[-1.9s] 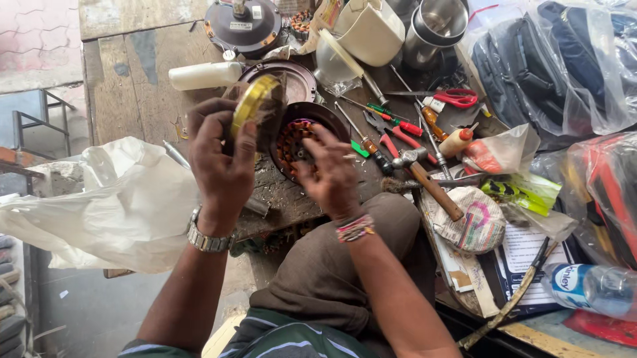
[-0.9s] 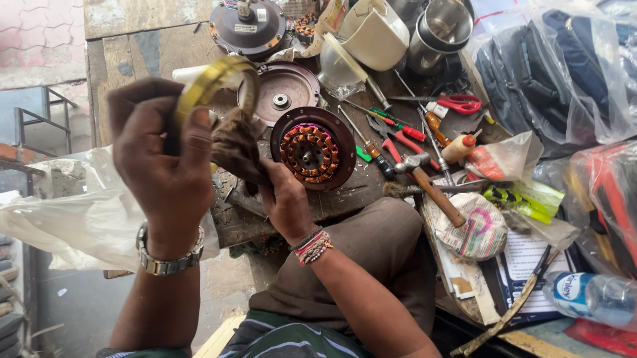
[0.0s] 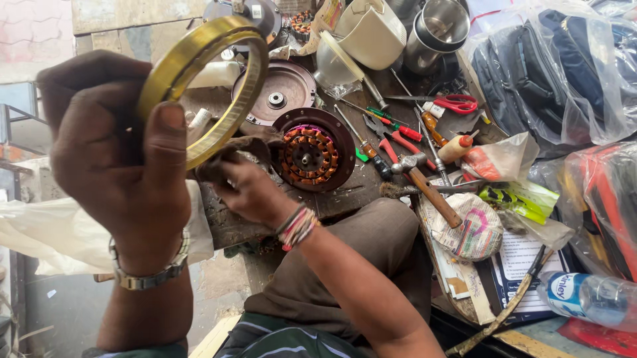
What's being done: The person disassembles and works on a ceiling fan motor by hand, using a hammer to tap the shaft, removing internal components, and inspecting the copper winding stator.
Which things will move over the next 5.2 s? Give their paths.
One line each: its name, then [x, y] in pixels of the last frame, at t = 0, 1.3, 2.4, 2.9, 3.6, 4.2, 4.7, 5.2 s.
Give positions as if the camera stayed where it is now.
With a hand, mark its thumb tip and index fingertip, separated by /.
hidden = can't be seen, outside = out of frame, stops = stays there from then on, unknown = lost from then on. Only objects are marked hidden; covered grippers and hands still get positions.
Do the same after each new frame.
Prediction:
gold metal rotor ring: [204, 92] [312, 158] [312, 157] [316, 158] [329, 162] [330, 165] [324, 152] [332, 150]
dark brown cloth rag: [242, 152] [221, 169] stops
copper-wound stator in maroon housing: [311, 152] [311, 152] [311, 152] [317, 158] [328, 167] [330, 171] [328, 159] [332, 159]
left hand: [170, 105]/[157, 107] [278, 143]/[278, 139] [281, 141]/[277, 132] [288, 142]/[285, 126] [291, 141]/[299, 137] [299, 145]/[306, 145] [287, 137]/[301, 143] [300, 141]/[306, 140]
right hand: [213, 196]/[198, 181] [348, 179]/[353, 159] [340, 173]/[355, 164] [346, 171]/[352, 154] [368, 164]/[363, 150] [368, 164]/[365, 151] [365, 162]/[356, 148] [362, 162]/[352, 152]

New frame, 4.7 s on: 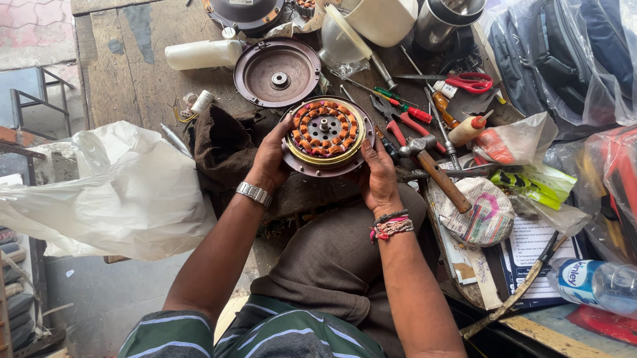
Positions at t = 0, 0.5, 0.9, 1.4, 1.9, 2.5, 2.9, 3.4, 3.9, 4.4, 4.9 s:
gold metal rotor ring: [325, 132] [334, 130] [335, 132] [322, 155] [320, 157] [324, 158] [322, 160] [338, 144] [346, 148] stops
copper-wound stator in maroon housing: [326, 135] [333, 134] [333, 134] [323, 155] [320, 155] [323, 158] [322, 161] [338, 146] [345, 149] stops
wooden-handled ball-peen hammer: [436, 173] [436, 173] [436, 173] [436, 173] [432, 158] [403, 169] [438, 169] [449, 167] stops
left hand: [288, 117]/[302, 123] [301, 121]/[308, 120] [301, 129]/[308, 123] [289, 136]/[297, 140] [280, 137]/[291, 136] [281, 139]/[293, 140] [278, 138]/[291, 138] [279, 122]/[301, 128] [288, 120]/[307, 130] stops
right hand: [368, 142]/[359, 129] [365, 142]/[355, 133] [366, 149]/[358, 137] [400, 156]/[422, 137] [425, 164]/[436, 144] [401, 177]/[413, 155] [432, 173]/[438, 152] unknown

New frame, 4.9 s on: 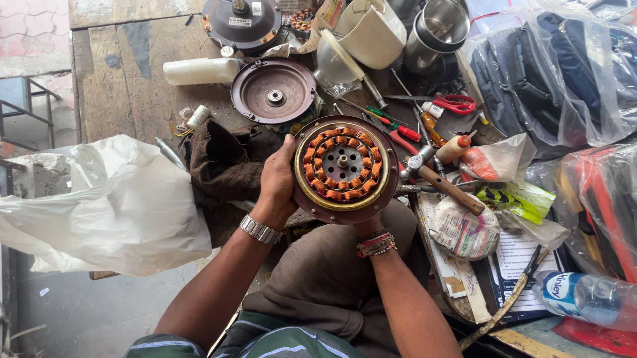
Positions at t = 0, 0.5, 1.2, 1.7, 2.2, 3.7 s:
gold metal rotor ring: [342, 166] [342, 166] [345, 161] [340, 160] [341, 160] [371, 179]
copper-wound stator in maroon housing: [343, 167] [343, 167] [346, 163] [341, 162] [342, 162] [368, 176]
left hand: [287, 136]/[309, 144] [288, 137]/[310, 146] [289, 136]/[311, 143] [285, 136]/[306, 144] [286, 136]/[307, 145] [358, 202]/[343, 169]
right hand: [346, 185]/[335, 178] [342, 171]/[329, 167] [350, 176]/[335, 175] [352, 171]/[334, 172] [351, 158]/[331, 161] [409, 166]/[381, 153]

